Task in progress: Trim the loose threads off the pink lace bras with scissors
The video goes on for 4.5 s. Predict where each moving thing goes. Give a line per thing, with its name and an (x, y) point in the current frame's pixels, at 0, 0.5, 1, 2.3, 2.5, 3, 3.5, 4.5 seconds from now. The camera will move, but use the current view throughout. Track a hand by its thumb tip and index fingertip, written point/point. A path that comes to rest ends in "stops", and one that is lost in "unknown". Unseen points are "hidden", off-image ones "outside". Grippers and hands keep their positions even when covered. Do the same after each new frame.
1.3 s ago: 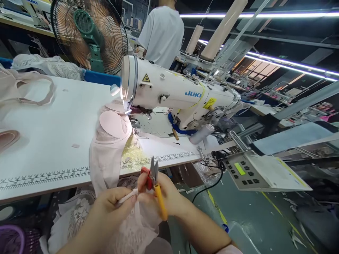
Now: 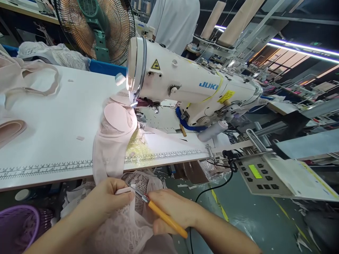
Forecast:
scissors with orange and red handles: (154, 206) (153, 207) (167, 200) (151, 209) (152, 209) (151, 212) (151, 211) (152, 209)
pink lace bra: (127, 222) (128, 222) (129, 216) (128, 232) (130, 233) (131, 232) (130, 230) (130, 229)
left hand: (136, 194)/(124, 202) (135, 192)/(124, 203) (129, 190)/(116, 205) (122, 218)/(127, 223) (122, 219)/(125, 229) (124, 219)/(128, 223) (124, 215)/(129, 219) (124, 216)/(127, 222)
right hand: (148, 245)/(156, 211) (142, 227)/(158, 212) (152, 218)/(163, 207) (147, 221)/(161, 208) (147, 221)/(162, 209) (149, 221)/(162, 213) (151, 219)/(162, 214) (152, 216)/(165, 213)

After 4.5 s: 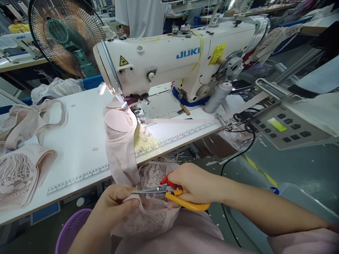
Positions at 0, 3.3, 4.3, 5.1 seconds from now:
scissors with orange and red handles: (169, 191) (116, 202) (93, 188) (90, 184)
pink lace bra: (150, 210) (107, 212) (116, 207) (102, 223)
left hand: (141, 200)/(147, 205) (101, 211)/(100, 198) (74, 204)/(79, 206) (73, 211)/(79, 215)
right hand: (170, 197)/(181, 191) (115, 238)/(110, 219) (102, 189)/(99, 182) (98, 187)/(98, 184)

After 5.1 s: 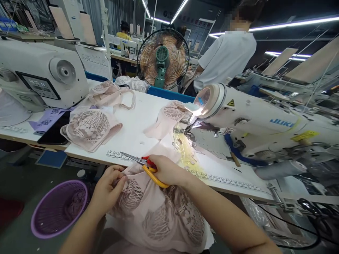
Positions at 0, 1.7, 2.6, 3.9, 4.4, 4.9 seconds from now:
scissors with orange and red handles: (146, 165) (186, 177) (177, 160) (192, 200) (185, 197) (181, 196)
pink lace bra: (143, 205) (154, 210) (180, 206) (172, 205) (167, 207) (165, 208)
left hand: (125, 176)/(124, 183) (133, 191)/(125, 196) (173, 177)/(161, 174) (166, 172)/(161, 171) (164, 173)/(156, 177) (161, 174)/(156, 178)
right hand: (150, 172)/(153, 170) (193, 185)/(200, 184) (183, 172)/(188, 169) (192, 217)/(197, 214) (183, 209)/(191, 214) (178, 207)/(188, 213)

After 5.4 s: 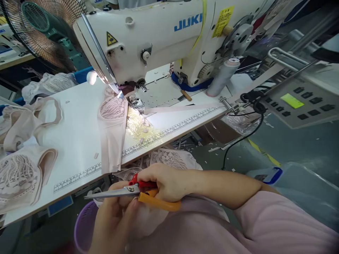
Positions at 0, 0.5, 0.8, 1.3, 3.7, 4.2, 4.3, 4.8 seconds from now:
scissors with orange and red handles: (138, 192) (195, 165) (195, 160) (184, 157) (157, 183) (154, 185) (153, 187) (149, 190)
pink lace bra: (143, 215) (154, 186) (154, 187) (155, 187) (137, 198) (138, 199) (142, 201) (148, 204)
left hand: (138, 197)/(131, 184) (132, 198)/(133, 196) (139, 199)/(141, 196) (143, 198)/(146, 199) unknown
right hand: (146, 205)/(150, 194) (188, 167)/(199, 166) (188, 165)/(197, 163) (173, 164)/(177, 159) (164, 187)/(162, 184) (163, 190)/(152, 184) (162, 192)/(152, 187) (163, 195)/(152, 189)

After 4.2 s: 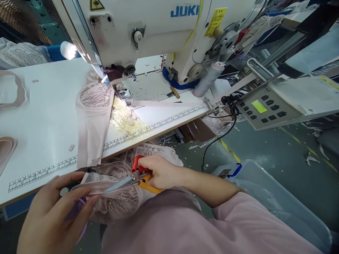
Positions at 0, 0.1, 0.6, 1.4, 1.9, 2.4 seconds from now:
scissors with orange and red handles: (136, 179) (135, 181) (130, 184) (146, 182) (150, 182) (148, 188)
pink lace bra: (118, 193) (122, 196) (128, 199) (109, 212) (117, 210) (113, 215)
right hand: (144, 183)/(134, 178) (144, 186)/(134, 181) (144, 188)/(134, 183) (135, 188)/(147, 182) (138, 191)/(146, 183) (134, 198)/(142, 190)

